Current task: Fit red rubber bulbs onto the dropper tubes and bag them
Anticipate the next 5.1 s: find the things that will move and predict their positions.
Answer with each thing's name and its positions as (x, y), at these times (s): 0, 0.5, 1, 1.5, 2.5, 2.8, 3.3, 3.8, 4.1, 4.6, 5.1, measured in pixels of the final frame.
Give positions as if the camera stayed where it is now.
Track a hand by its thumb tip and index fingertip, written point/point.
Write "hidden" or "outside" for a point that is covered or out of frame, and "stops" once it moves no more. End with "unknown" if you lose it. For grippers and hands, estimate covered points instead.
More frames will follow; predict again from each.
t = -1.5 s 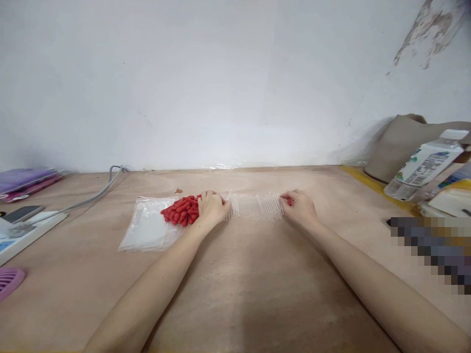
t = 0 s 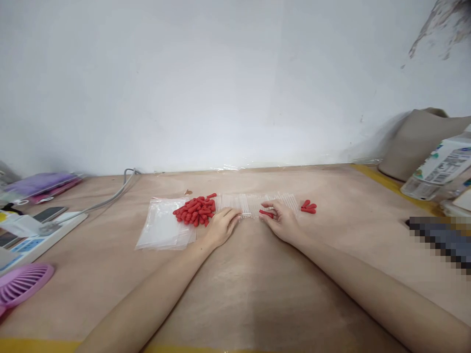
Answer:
red rubber bulb: (266, 213) (260, 220) (260, 219) (261, 218) (262, 221) (262, 223) (266, 219) (264, 222) (263, 222) (261, 223) (264, 218)
clear dropper tube: (242, 215) (245, 218) (245, 218) (246, 219) (248, 221) stops
left hand: (239, 217)/(243, 215) (240, 219)/(245, 216) (241, 220)/(245, 217) (238, 223)/(248, 218) (236, 224)/(250, 220) (239, 225)/(251, 223) (243, 223)/(245, 219) (244, 225)/(247, 223) stops
right hand: (262, 215)/(262, 209) (258, 221)/(253, 221) (259, 221)/(253, 220) (259, 221)/(255, 222) (260, 223)/(257, 224) (259, 226)/(256, 228) (263, 221)/(259, 220) (261, 223)/(258, 224) (259, 225)/(258, 226) (256, 225)/(255, 226) (263, 222)/(259, 220)

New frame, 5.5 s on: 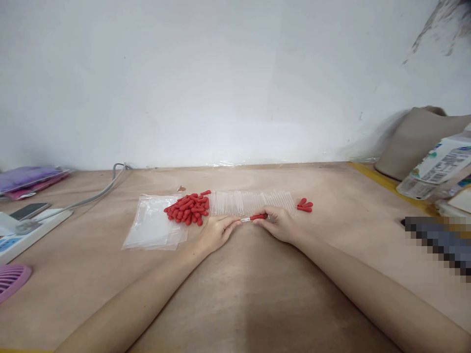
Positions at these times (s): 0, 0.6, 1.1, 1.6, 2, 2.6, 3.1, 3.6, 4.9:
red rubber bulb: (258, 217) (298, 187) (292, 193) stops
red rubber bulb: (302, 201) (302, 201) (302, 200) (302, 200) (302, 200) (303, 186) (254, 216) (254, 221) (259, 223)
clear dropper tube: (244, 221) (301, 202) (295, 207) stops
clear dropper tube: hidden hidden hidden hidden hidden (261, 193) (237, 219) (239, 221) (243, 225)
left hand: (239, 224)/(243, 221) (239, 220)/(241, 213) (238, 219)/(240, 215) (271, 200)/(259, 200) (267, 201)/(261, 197) (260, 197)/(257, 199) (230, 222)/(237, 218) (232, 225)/(241, 220) (238, 229)/(244, 222)
right hand: (257, 221)/(254, 219) (295, 183)/(294, 182) (292, 191)/(296, 192) (295, 198)/(304, 205) (293, 191)/(300, 200) (306, 178)/(304, 179) (254, 220)/(248, 214) (253, 223)/(248, 222) (257, 225)/(252, 224)

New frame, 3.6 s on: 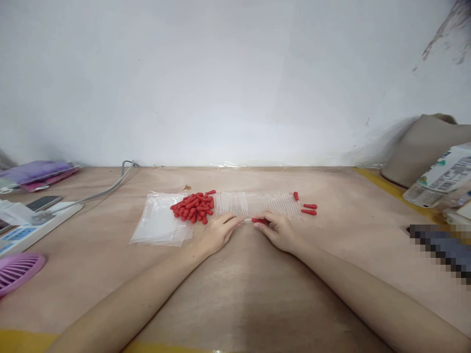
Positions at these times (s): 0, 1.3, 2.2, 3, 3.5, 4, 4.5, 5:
red rubber bulb: (259, 221) (264, 224) (261, 228) (263, 226) (265, 209) (302, 187) (296, 197) (299, 196)
clear dropper tube: (244, 221) (248, 225) (248, 230) (248, 228) (256, 223) (301, 206) stops
left hand: (236, 224)/(245, 220) (243, 229)/(249, 222) (248, 231)/(252, 230) (245, 230)/(248, 230) (250, 235)/(252, 225) (248, 230)/(251, 229) (248, 230)/(250, 230) (242, 223)/(243, 225)
right hand: (257, 224)/(252, 222) (261, 225)/(257, 225) (254, 231)/(253, 232) (259, 230)/(255, 229) (263, 213)/(259, 202) (296, 190)/(299, 189) (295, 191)/(301, 190) (303, 206)/(313, 208)

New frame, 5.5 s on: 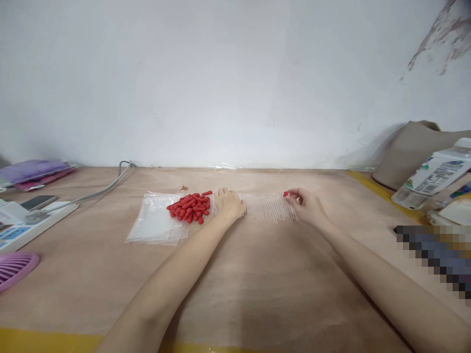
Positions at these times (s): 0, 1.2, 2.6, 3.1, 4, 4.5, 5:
red rubber bulb: (297, 198) (262, 224) (261, 234) stops
left hand: (243, 199)/(233, 198) (238, 226)/(245, 222) (240, 234)/(250, 231) (240, 232)/(245, 230) (242, 233)/(248, 232) stops
right hand: (287, 196)/(287, 194) (262, 227)/(253, 225) (259, 235)/(253, 235) (261, 232)/(259, 233) (254, 235)/(256, 236) (257, 235)/(255, 229) (258, 234)/(254, 233)

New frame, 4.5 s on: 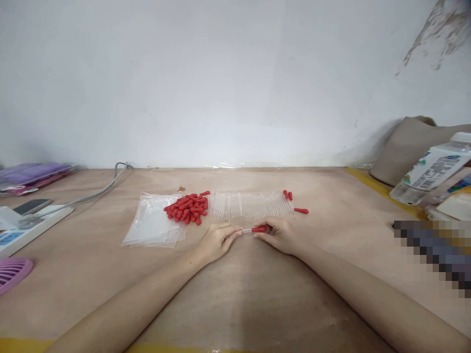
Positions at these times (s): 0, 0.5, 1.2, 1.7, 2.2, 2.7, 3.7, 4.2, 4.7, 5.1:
red rubber bulb: (259, 229) (258, 230) (295, 184) (291, 195) stops
red rubber bulb: (302, 210) (302, 210) (302, 210) (302, 210) (302, 209) (302, 196) (265, 217) (261, 225) (261, 227) (261, 232)
clear dropper tube: (244, 231) (244, 231) (294, 203) (295, 207) stops
clear dropper tube: hidden hidden hidden hidden hidden hidden (246, 198) (245, 226) (247, 228) (247, 231)
left hand: (240, 233)/(246, 232) (240, 233)/(246, 232) (241, 230)/(248, 224) (241, 230)/(247, 229) (241, 231)/(246, 231) (235, 224)/(236, 224) (241, 202)/(241, 203) (235, 228)/(245, 225) (237, 234)/(248, 227) (235, 234)/(248, 230)
right hand: (255, 235)/(254, 229) (256, 234)/(253, 233) (289, 187)/(294, 186) (290, 191)/(297, 192) (303, 217)/(303, 211) (298, 201)/(294, 199) (263, 220)/(260, 218) (262, 226)/(253, 224) (258, 230)/(253, 230) (259, 234)/(254, 235)

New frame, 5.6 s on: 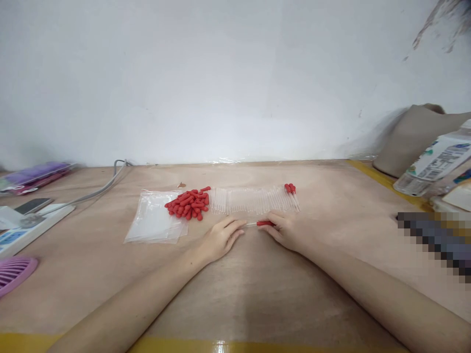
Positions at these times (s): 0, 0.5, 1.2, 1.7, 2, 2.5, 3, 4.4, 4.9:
red rubber bulb: (264, 224) (262, 229) (261, 217) (304, 186) (301, 186) stops
clear dropper tube: (249, 225) (248, 229) (248, 224) (309, 200) (304, 200) hidden hidden hidden hidden
right hand: (262, 225)/(258, 226) (257, 232)/(259, 234) (256, 222)/(257, 214) (300, 183)/(299, 182) (294, 184)/(297, 184) (289, 195)/(302, 189) (293, 194)/(297, 194) (286, 199)/(289, 203) (288, 189)/(292, 196)

